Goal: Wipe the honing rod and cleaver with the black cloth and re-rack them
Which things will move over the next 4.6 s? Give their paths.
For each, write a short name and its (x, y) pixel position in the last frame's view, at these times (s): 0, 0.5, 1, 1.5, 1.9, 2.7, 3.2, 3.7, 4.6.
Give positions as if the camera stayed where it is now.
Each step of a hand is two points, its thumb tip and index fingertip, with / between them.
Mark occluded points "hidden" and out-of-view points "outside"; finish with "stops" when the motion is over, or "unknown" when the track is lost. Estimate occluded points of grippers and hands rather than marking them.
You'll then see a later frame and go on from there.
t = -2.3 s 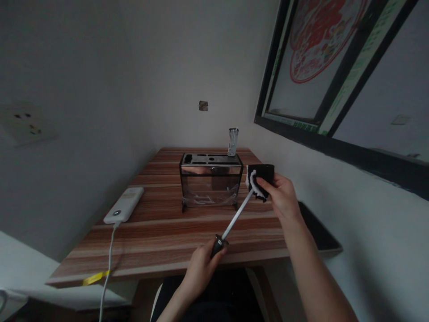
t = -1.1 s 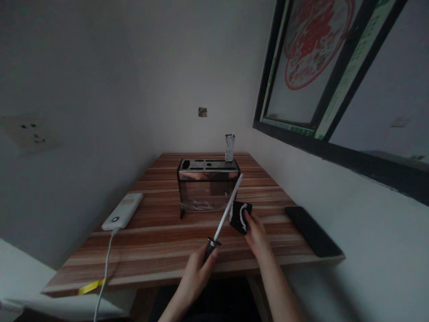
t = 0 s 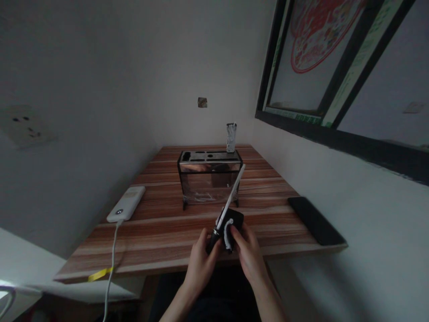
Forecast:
steel honing rod with black handle: (222, 217) (229, 221) (232, 223) (232, 224) (233, 223) (233, 227) (232, 227) (231, 226) (227, 222)
black cloth with white edging: (232, 228) (235, 227) (229, 231) (229, 233) (231, 233) (256, 203) (271, 184) (263, 190) (226, 229)
left hand: (219, 240)/(218, 240) (223, 244)/(223, 245) (221, 249)/(225, 237) (220, 251)/(226, 249) (220, 251)/(225, 249) (225, 248)/(224, 250) (224, 247)/(224, 249) (223, 246)/(224, 247) (218, 247)/(222, 246)
right hand: (232, 227)/(231, 221) (233, 227)/(231, 221) (222, 233)/(224, 223) (221, 233)/(224, 223) (223, 232)/(226, 222) (250, 200)/(250, 197) (268, 178)/(268, 178) (258, 186)/(257, 186) (219, 231)/(220, 222)

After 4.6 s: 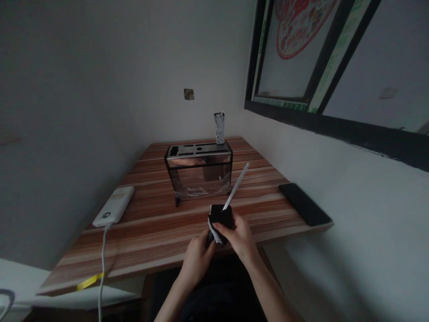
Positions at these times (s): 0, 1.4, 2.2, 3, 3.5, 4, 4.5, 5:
black cloth with white edging: (221, 221) (250, 184) (259, 175) (221, 217) (221, 222) (223, 221) (236, 204) (255, 181)
right hand: (213, 223)/(214, 215) (245, 181)/(244, 181) (257, 171)/(254, 170) (214, 217)/(214, 211) (212, 224)/(214, 213) (216, 221)/(217, 213) (230, 202)/(229, 198) (251, 176)/(250, 176)

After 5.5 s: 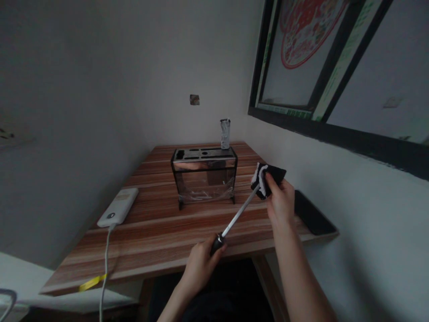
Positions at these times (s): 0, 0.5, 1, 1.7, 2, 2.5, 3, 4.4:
steel honing rod with black handle: (231, 224) (227, 221) (224, 217) (227, 218) (228, 219) (229, 222) (231, 224) (230, 219)
black cloth with white edging: (268, 179) (245, 199) (223, 224) (227, 225) (232, 217) (248, 198) (267, 181) (228, 225)
right hand: (266, 174)/(264, 171) (239, 196)/(239, 195) (216, 226)/(219, 215) (221, 224)/(222, 215) (226, 216)/(226, 209) (243, 195)/(241, 195) (265, 176)/(264, 174) (223, 223)/(223, 216)

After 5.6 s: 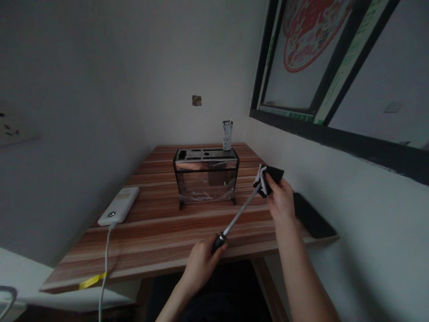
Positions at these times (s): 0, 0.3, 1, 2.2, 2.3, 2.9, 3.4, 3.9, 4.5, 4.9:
steel honing rod with black handle: (232, 224) (231, 223) (223, 218) (232, 225) (233, 225) (232, 226) (226, 220) (231, 221) (235, 226) (236, 228)
black cloth with white edging: (268, 179) (265, 181) (223, 224) (251, 205) (255, 202) (269, 186) (225, 227) (228, 229) (249, 215) (272, 195)
right hand: (265, 174)/(264, 173) (262, 178)/(263, 175) (216, 225)/(218, 216) (247, 202)/(247, 199) (251, 199)/(251, 196) (265, 183)/(266, 180) (219, 229)/(221, 219) (221, 231)/(224, 222) (244, 213)/(244, 209) (270, 192)/(270, 188)

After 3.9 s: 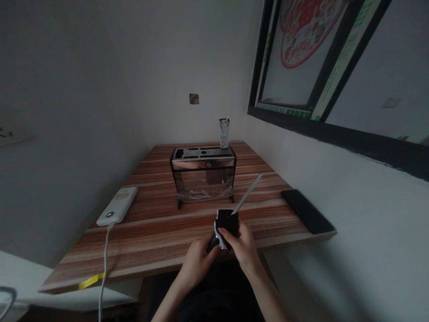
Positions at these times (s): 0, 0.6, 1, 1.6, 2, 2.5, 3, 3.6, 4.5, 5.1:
steel honing rod with black handle: (229, 219) (234, 224) (235, 226) (231, 223) (227, 218) (229, 219) (231, 222) (233, 223) (228, 221) (228, 219)
black cloth with white edging: (227, 226) (247, 213) (270, 192) (254, 197) (225, 226) (228, 225) (236, 219) (258, 195) (245, 199) (227, 225)
right hand: (219, 229)/(222, 220) (242, 211)/(242, 206) (268, 189)/(268, 186) (251, 193)/(251, 191) (218, 225)/(221, 216) (221, 226)/(224, 218) (231, 218)/(232, 211) (254, 192)/(255, 188) (241, 196)/(242, 195) (219, 226)/(222, 219)

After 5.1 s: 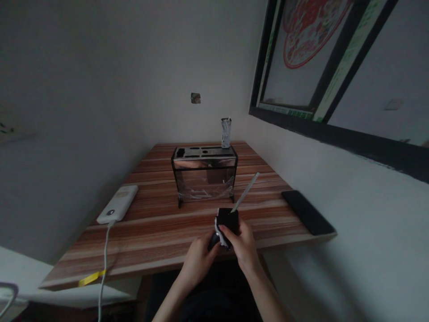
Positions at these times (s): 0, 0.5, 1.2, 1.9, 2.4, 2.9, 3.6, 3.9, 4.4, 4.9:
steel honing rod with black handle: (229, 218) (231, 221) (233, 223) (230, 222) (229, 219) (230, 220) (230, 221) (233, 223) stops
black cloth with white edging: (227, 224) (233, 223) (265, 188) (250, 200) (227, 225) (229, 225) (242, 211) (255, 200) (275, 187) (285, 185)
right hand: (220, 226)/(223, 218) (227, 223)/(230, 216) (262, 184)/(264, 181) (247, 198)/(246, 195) (220, 227)/(222, 219) (222, 227)/(224, 219) (236, 208)/(236, 205) (250, 198)/(250, 196) (270, 183)/(270, 181) (287, 180)/(286, 176)

